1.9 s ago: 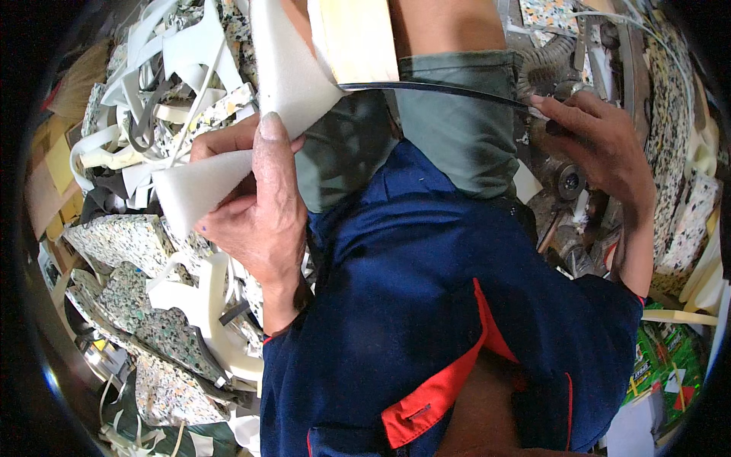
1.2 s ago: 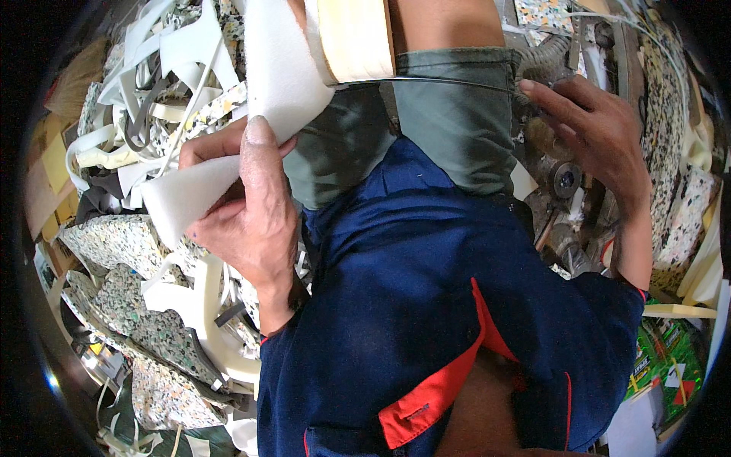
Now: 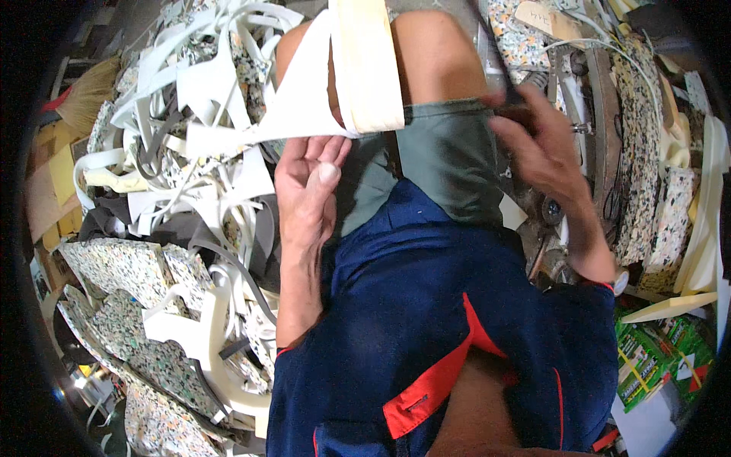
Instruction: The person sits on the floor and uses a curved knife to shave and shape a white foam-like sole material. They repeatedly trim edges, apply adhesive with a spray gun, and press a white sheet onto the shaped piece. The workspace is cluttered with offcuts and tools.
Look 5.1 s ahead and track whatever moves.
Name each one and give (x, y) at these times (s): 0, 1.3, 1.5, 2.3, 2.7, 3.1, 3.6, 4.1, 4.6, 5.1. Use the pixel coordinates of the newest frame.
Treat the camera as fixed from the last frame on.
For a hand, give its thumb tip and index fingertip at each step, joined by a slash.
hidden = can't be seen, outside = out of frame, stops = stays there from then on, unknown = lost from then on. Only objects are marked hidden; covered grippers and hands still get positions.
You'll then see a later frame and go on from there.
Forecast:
long knife with wooden handle: (498, 55) (501, 15) (490, 29) (453, 22) (437, 18) (445, 27) (449, 45) outside (471, 21) hidden
long white foam offcut: (295, 101) outside outside outside outside outside outside outside (78, 171) (140, 239)
left hand: (328, 160)/(322, 111) outside/(307, 1) outside outside outside outside outside (99, 61)/(109, 52) (92, 294)/(97, 295) (291, 126)/(275, 117)
right hand: (492, 122)/(496, 97) (608, 143)/(603, 90) (607, 147)/(598, 84) (578, 98)/(554, 44) (555, 82)/(531, 33) (569, 94)/(550, 49) (569, 106)/(550, 61) (596, 91)/(597, 63) (493, 67)/(496, 64) (431, 39)/outside

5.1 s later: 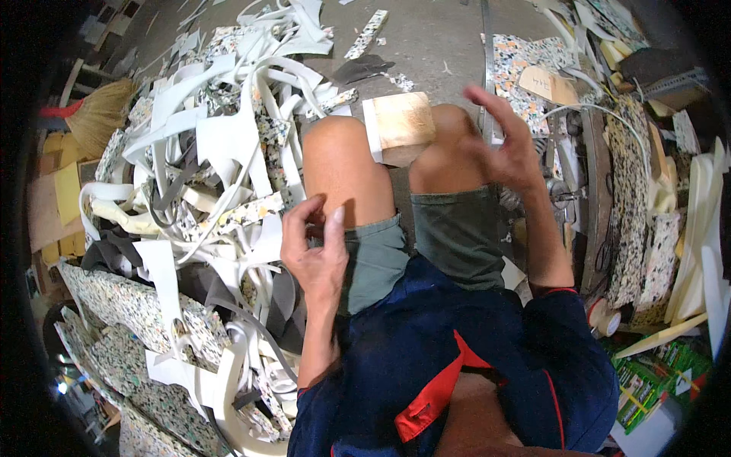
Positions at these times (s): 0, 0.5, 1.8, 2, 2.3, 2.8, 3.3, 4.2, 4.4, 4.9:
curved wooden piece marked 714: (401, 126) (389, 97) (320, 15) (361, 9) (369, 15) outside (377, 9) (369, 12) (370, 15) (368, 25)
metal spray gun with coiled hose: (560, 192) hidden (552, 195) (550, 194) (552, 190) (559, 129) (362, 90) (349, 65) (408, 50) (510, 58)
left hand: (330, 211)/(313, 200) (400, 178)/(343, 102) (334, 41)/(341, 20) (368, 46)/(369, 25) (392, 37)/(388, 12) (408, 20)/(410, 1) (396, 24)/(397, 7) (385, 28)/(390, 18) (387, 32)/(391, 21) (385, 44)/(384, 27)
right hand: (462, 138)/(472, 87) (420, 142)/(397, 52) (538, 201)/(556, 219) (540, 189)/(558, 207) (554, 191)/(556, 205) (587, 147)/(578, 137) (413, 98)/(404, 77) (389, 37)/(386, 69) (455, 27)/(438, 64) (547, 28)/(530, 70)

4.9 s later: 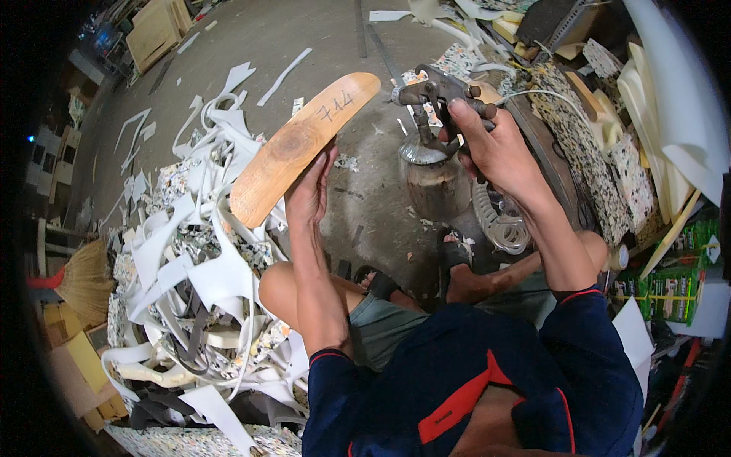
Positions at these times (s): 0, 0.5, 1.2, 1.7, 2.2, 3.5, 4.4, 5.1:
curved wooden piece marked 714: (299, 143) (303, 141) (276, 135) (225, 214) (256, 205) (379, 233) (367, 275) (357, 247)
metal spray gun with coiled hose: (432, 139) (461, 138) (576, 129) (542, 179) (518, 188) (526, 197) stops
left hand: (321, 155)/(312, 136) (326, 156)/(314, 133) (297, 150)/(297, 133) (266, 243)/(263, 211) (303, 242)/(301, 209) (404, 267)/(390, 228) (398, 240)/(389, 209) (403, 258)/(401, 240)
right hand: (451, 99)/(451, 136) (476, 120)/(474, 151) (613, 97)/(608, 91) (533, 172)/(542, 177) (493, 188)/(521, 190) (528, 210)/(541, 185) (449, 170)/(447, 120) (435, 170)/(435, 122)

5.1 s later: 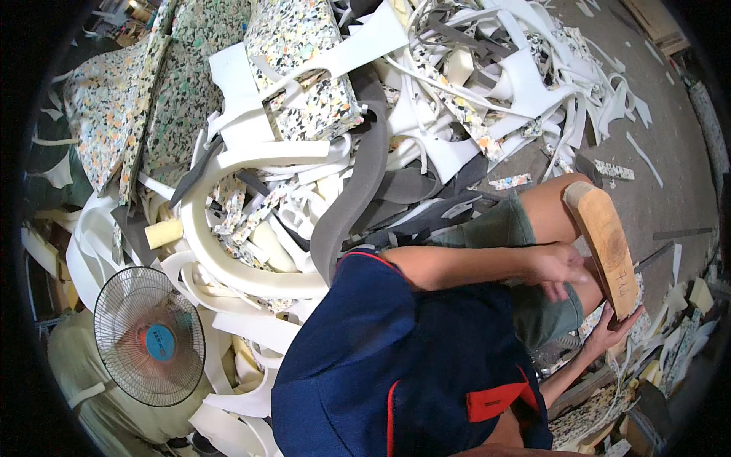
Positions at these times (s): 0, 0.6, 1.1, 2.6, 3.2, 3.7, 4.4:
long white foam offcut: (326, 64) (327, 66) (220, 90) hidden hidden hidden hidden
angular white foam offcut: (240, 97) (238, 86) (259, 123) hidden hidden hidden hidden
wide white foam sheet with curved edge: hidden hidden hidden (535, 225) (574, 293) (673, 307) (666, 211)
left hand: (584, 280)/(582, 276) (252, 107)/(241, 104) (160, 124)/(162, 144) (477, 233)/(472, 219) (529, 204)/(523, 161) (635, 148)/(623, 155) (664, 165)/(665, 156)
right hand: (613, 304)/(643, 306) (628, 347)/(642, 345) (641, 366)/(647, 367) (565, 317)/(610, 268) (569, 384)/(585, 365) (633, 378)/(652, 358) (656, 348)/(646, 328)

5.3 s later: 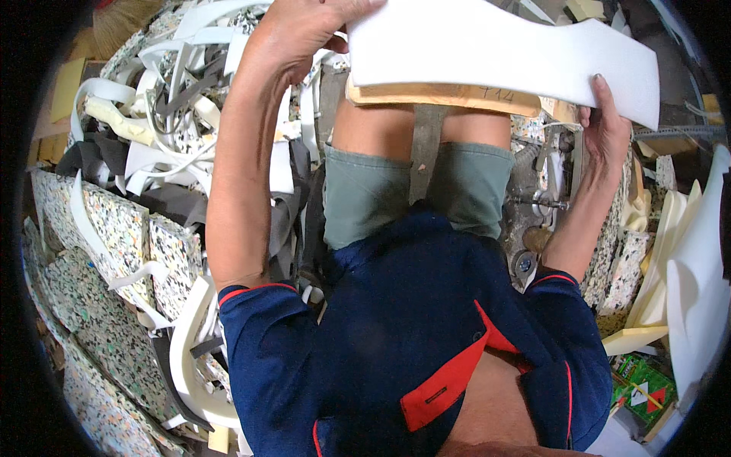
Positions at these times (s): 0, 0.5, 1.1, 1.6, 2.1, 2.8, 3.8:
wide white foam sheet with curved edge: (497, 51) (483, 69) (474, 69) (476, 74) (472, 75) (468, 80) (494, 83)
left hand: outside (371, 15)/(354, 22) (370, 21)/(355, 25) (365, 20)/(348, 25) (361, 24)/(344, 31) (367, 105)/(370, 67) (424, 109)/(452, 61)
right hand: (597, 79)/(599, 69) (571, 99)/(581, 89) (565, 100)/(574, 92) (563, 101)/(573, 91) (559, 100)/(567, 91) (556, 100)/(560, 97) (573, 103)/(570, 100)

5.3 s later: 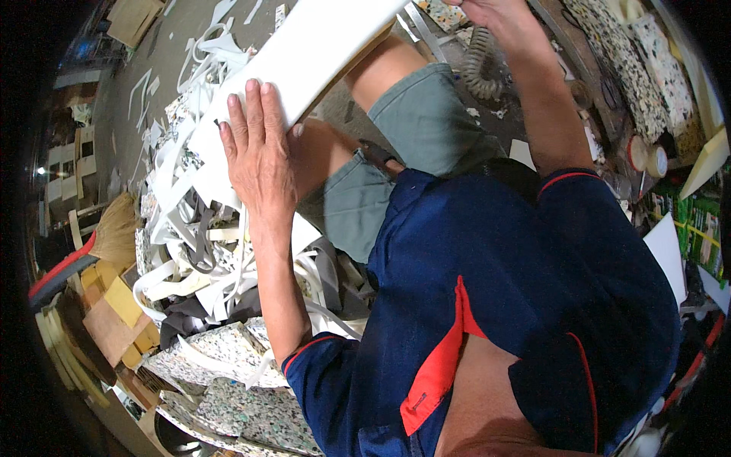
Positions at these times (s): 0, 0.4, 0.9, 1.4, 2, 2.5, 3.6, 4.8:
curved wooden piece marked 714: (343, 71) (343, 71) (343, 71) (343, 71) (343, 71) hidden (326, 89) hidden
wide white foam sheet with curved edge: (308, 55) (324, 37) (339, 23) (340, 24) (306, 53) (286, 89) (238, 128) (327, 62)
left hand: (290, 127)/(264, 85) (301, 118)/(267, 74) (329, 82)/(318, 32) (331, 80)/(321, 31) (341, 96)/(320, 33) (290, 150)/(224, 119) (310, 140)/(247, 131) (279, 170)/(257, 182)
right hand: outside outside outside outside (358, 27)/outside (344, 75)/outside (288, 196)/(221, 105) outside/(428, 11)

